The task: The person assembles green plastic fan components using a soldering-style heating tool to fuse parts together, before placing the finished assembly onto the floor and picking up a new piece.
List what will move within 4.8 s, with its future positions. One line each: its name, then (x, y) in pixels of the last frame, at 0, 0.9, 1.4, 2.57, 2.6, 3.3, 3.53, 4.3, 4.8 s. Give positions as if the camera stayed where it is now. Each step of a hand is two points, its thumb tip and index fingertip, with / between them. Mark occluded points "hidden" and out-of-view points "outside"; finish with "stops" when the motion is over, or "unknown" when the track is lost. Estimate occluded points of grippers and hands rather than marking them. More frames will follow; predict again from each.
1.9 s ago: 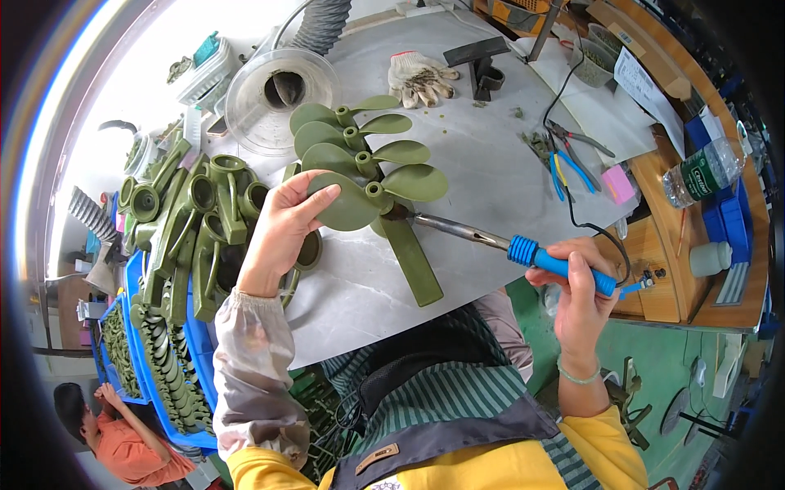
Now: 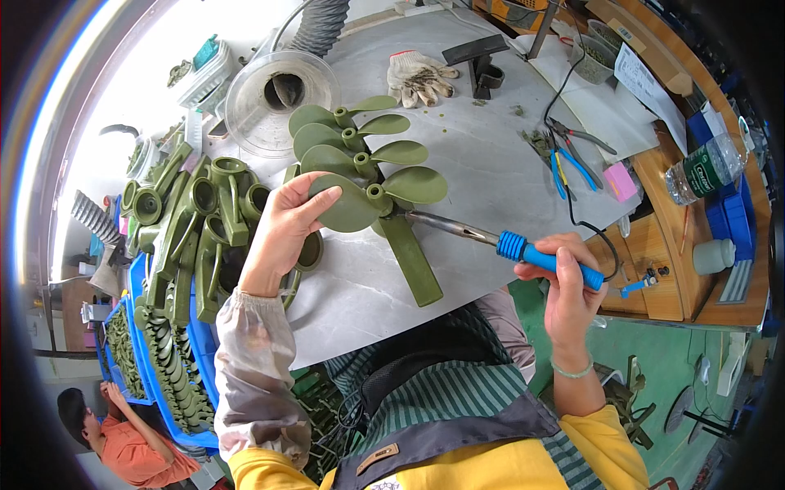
blue-handled soldering iron: (503, 243) (543, 266) (541, 260) (529, 263) (531, 263) (534, 261) (530, 268) (525, 274) (527, 281)
stack of green propellers: hidden hidden hidden (199, 422) (198, 422) (132, 419) (90, 353) (222, 240) (244, 247)
green two-blade propeller: hidden hidden hidden hidden hidden hidden hidden (269, 229) (274, 214)
right hand: (564, 252)/(542, 247) (624, 267)/(601, 272) (618, 252)/(599, 260) (611, 250)/(594, 259) (611, 250)/(594, 259) (622, 249)/(601, 255) (619, 258)/(598, 264) (618, 265)/(593, 269) (618, 275)/(594, 278)

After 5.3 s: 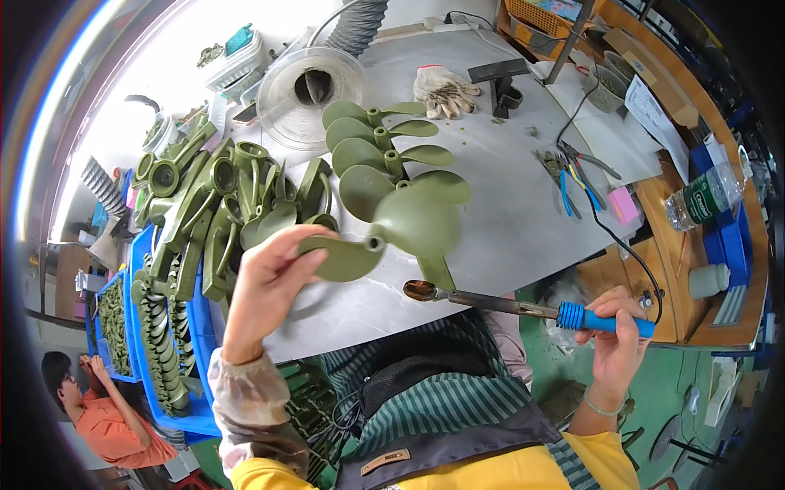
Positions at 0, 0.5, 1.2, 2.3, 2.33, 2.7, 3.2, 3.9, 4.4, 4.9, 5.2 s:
blue-handled soldering iron: (542, 312) (548, 323) (557, 309) (534, 283) (534, 283) (530, 281) (529, 280) (529, 282) (556, 296) stops
green two-blade propeller: (375, 244) (423, 234) (418, 225) stops
left hand: (318, 256)/(325, 232) (375, 230)/(383, 213) (374, 220)/(378, 207) (377, 216)/(382, 205) (377, 216)/(382, 206) (378, 215)/(383, 206) (377, 215)/(381, 206) (379, 214)/(382, 208) (380, 214)/(383, 206) (257, 185)/(263, 178) (276, 238)/(250, 233)
right hand: (622, 311)/(601, 311) (623, 328)/(606, 325) (631, 315)/(612, 312) (593, 297)/(577, 290) (591, 297)/(575, 290) (586, 297)/(570, 290) (585, 296)/(570, 290) (586, 297)/(569, 291) (620, 308)/(603, 304) (634, 308)/(612, 309) (633, 304)/(610, 308)

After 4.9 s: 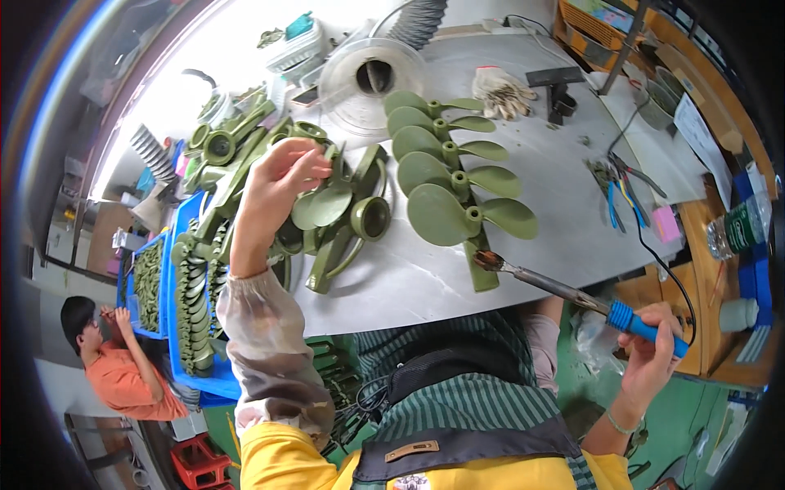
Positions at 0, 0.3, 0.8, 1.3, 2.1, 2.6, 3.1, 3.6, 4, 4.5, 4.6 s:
blue-handled soldering iron: (595, 305) (595, 306) (596, 310) (599, 326) (593, 340) (594, 341) (595, 327) (585, 321) stops
green two-blade propeller: (324, 202) (331, 196) (330, 193) (442, 245) (483, 251) stops
left hand: (321, 157)/(326, 153) (331, 213)/(305, 205) (309, 211)/(311, 200) (391, 251)/(398, 230) (442, 249)/(447, 236) (444, 242)/(451, 232) stops
right hand: (665, 325)/(645, 323) (666, 320)/(643, 321) (665, 327)/(648, 323) (666, 338)/(650, 332) (657, 349)/(641, 345) (659, 352)/(642, 346) (655, 345)/(640, 338) (637, 342)/(622, 335) stops

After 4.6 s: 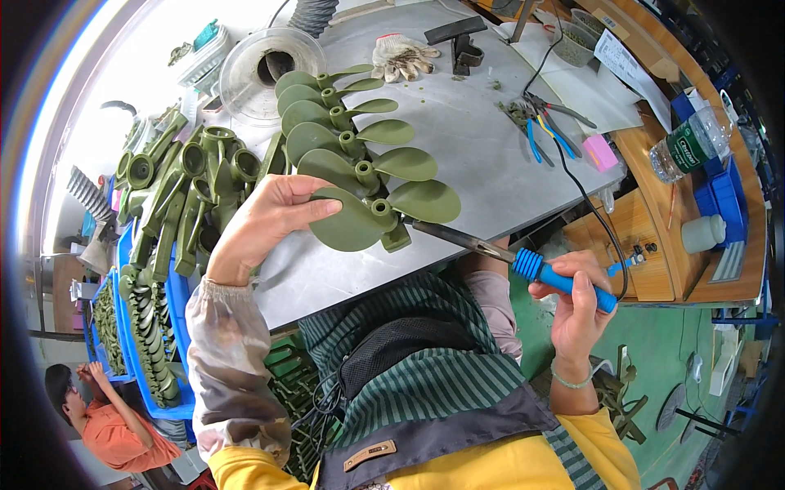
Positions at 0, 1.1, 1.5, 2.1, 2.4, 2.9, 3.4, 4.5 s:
blue-handled soldering iron: (510, 257) (509, 258) (514, 259) (557, 254) (579, 204) (555, 74) (491, 28) (481, 24)
green plastic fan frame assembly: (356, 158) (356, 158) (356, 158) (356, 158) (352, 158) (350, 152) (348, 136) (349, 150)
left hand: (338, 207)/(345, 199) (338, 209)/(345, 200) (339, 207)/(345, 202) (341, 207)/(346, 199) (337, 208)/(344, 200) (344, 215)/(351, 199) (236, 199)/(243, 174) (218, 153)/(228, 144)
right hand: (580, 275)/(558, 268) (575, 275)/(554, 267) (581, 273)/(562, 267) (630, 264)/(609, 263) (643, 218)/(622, 217) (614, 84)/(595, 82) (527, 15)/(521, 20) (391, 266)/(419, 233)

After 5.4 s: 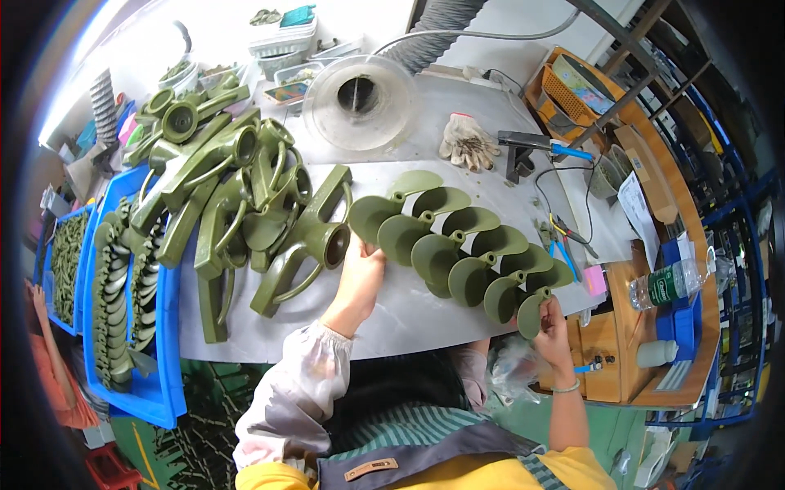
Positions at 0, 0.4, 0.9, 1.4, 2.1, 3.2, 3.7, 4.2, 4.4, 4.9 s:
green plastic fan frame assembly: (459, 251) (468, 244) (458, 257) (434, 261) (471, 241) (451, 234) (441, 214) (435, 238) (438, 242) (438, 247)
green two-blade propeller: (515, 277) (541, 265) (542, 230) (497, 220) (524, 208) hidden (525, 187) (509, 205) (504, 205) (502, 215)
green two-blade propeller: (542, 293) (565, 279) (570, 234) (530, 220) (575, 213) (505, 188) (570, 200) (547, 211) (537, 213) (536, 225)
left hand: (386, 238)/(383, 219) (401, 244)/(383, 210) (389, 265)/(364, 233) (351, 271)/(341, 246) (358, 237)/(368, 229) (365, 223)/(384, 219) (342, 202)/(322, 183) (371, 251)/(332, 216) (385, 266)/(345, 231) (408, 281)/(364, 235)
right hand: (522, 323)/(537, 315) (537, 315)/(541, 300) (547, 266)/(538, 267) (531, 253)/(524, 259) (569, 270)/(568, 263) (516, 286)/(561, 273) (545, 245)/(534, 252) (520, 239)/(508, 242) (510, 239)/(498, 243) (505, 243)/(496, 248)

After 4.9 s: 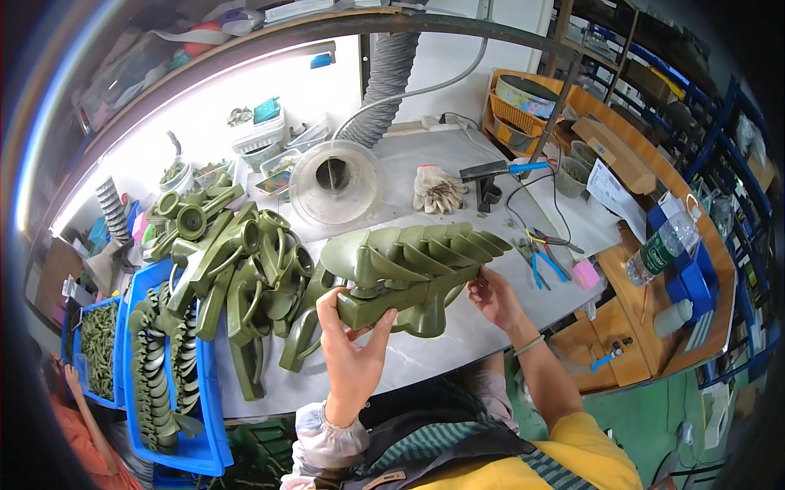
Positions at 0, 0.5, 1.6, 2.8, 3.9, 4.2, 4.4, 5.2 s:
green plastic fan frame assembly: (415, 285) (419, 286) (424, 293) (411, 299) (590, 394) (595, 443) (586, 476) outside
green two-blade propeller: (456, 246) (465, 247) (463, 258) (458, 312) (576, 439) (575, 485) outside outside
green two-blade propeller: (483, 245) (499, 245) (503, 253) (505, 325) (563, 475) outside outside outside
left hand: (391, 315)/(349, 288) (341, 293)/(336, 287) (340, 300)/(345, 286) (343, 285)/(348, 256) (570, 333)/(583, 343) (587, 391)/(594, 387) (552, 387)/(565, 384) (513, 358)/(517, 356)
right hand: (483, 267)/(477, 274) (509, 276)/(511, 291) (516, 298)/(532, 289) (492, 345)/(512, 312) (551, 465)/(579, 454) outside outside outside

